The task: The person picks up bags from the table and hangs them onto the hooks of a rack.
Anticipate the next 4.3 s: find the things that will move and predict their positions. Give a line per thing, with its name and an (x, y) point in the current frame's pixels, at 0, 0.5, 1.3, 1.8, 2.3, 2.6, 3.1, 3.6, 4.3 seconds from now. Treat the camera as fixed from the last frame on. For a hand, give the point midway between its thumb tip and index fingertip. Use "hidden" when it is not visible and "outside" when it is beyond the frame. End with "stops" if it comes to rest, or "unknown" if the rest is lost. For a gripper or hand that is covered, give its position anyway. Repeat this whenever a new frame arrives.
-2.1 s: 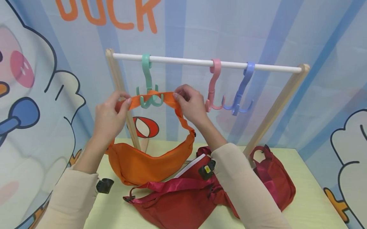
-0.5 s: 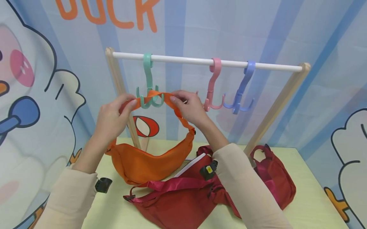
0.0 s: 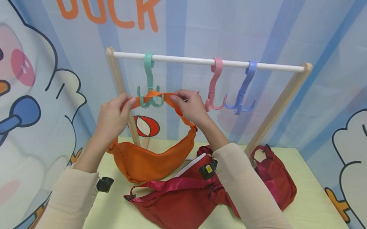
left hand: (140, 103) (140, 105) (140, 107) (139, 107) (138, 107) (138, 107) (138, 108) (136, 112) (134, 112)
right hand: (172, 100) (172, 101) (172, 102) (176, 98) (176, 102) (176, 103) (175, 106) (175, 110) (175, 111)

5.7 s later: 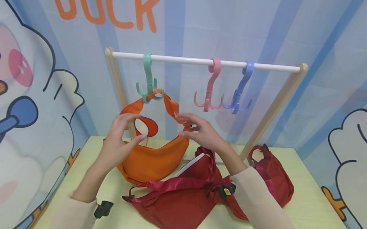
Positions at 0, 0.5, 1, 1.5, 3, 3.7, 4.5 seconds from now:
left hand: (146, 126) (154, 137) (163, 154) (168, 165) (175, 178) stops
right hand: (178, 124) (185, 135) (187, 149) (189, 163) (191, 176) stops

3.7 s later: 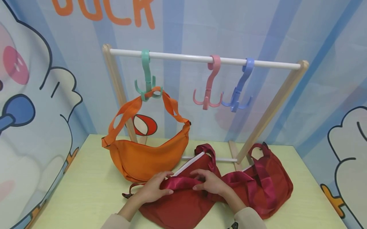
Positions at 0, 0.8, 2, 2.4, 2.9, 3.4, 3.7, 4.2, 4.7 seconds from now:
left hand: (174, 177) (174, 179) (172, 185) (173, 184) (173, 184) (171, 181) (171, 178) (168, 176) (167, 175)

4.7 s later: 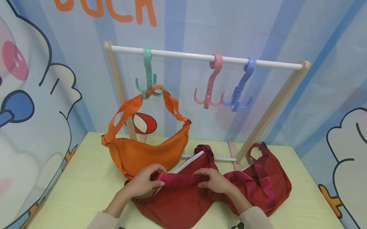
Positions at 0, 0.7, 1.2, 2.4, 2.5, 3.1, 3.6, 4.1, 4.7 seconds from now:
left hand: (167, 174) (163, 170) (161, 168) (160, 162) (160, 162) (161, 160) (161, 157) (161, 155) (162, 153)
right hand: (194, 175) (197, 172) (199, 169) (201, 161) (201, 161) (201, 158) (201, 156) (202, 153) (204, 151)

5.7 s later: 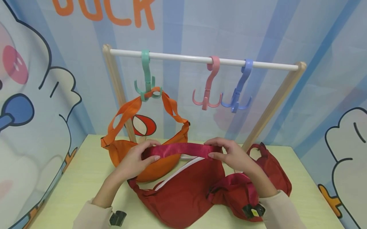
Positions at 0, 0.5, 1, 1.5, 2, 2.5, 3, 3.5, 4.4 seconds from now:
red waist bag with white zipper: (181, 193) (182, 193) (182, 193) (183, 192) (184, 191) (185, 190) (186, 188) (186, 187) (187, 186)
left hand: (162, 150) (162, 148) (163, 146) (164, 143) (166, 138) (168, 135) (168, 132) (169, 130) (172, 125)
right hand: (204, 147) (206, 146) (206, 144) (208, 141) (211, 136) (214, 131) (215, 126) (216, 123) (218, 118)

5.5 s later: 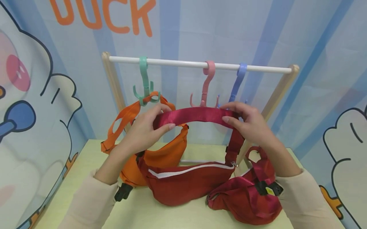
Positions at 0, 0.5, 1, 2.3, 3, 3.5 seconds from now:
red waist bag with white zipper: (187, 182) (188, 178) (188, 173) (188, 171) (190, 168) (192, 165)
left hand: (173, 119) (175, 114) (178, 109) (179, 103) (182, 97) (184, 96)
right hand: (219, 114) (219, 109) (219, 105) (221, 99) (222, 93) (222, 90)

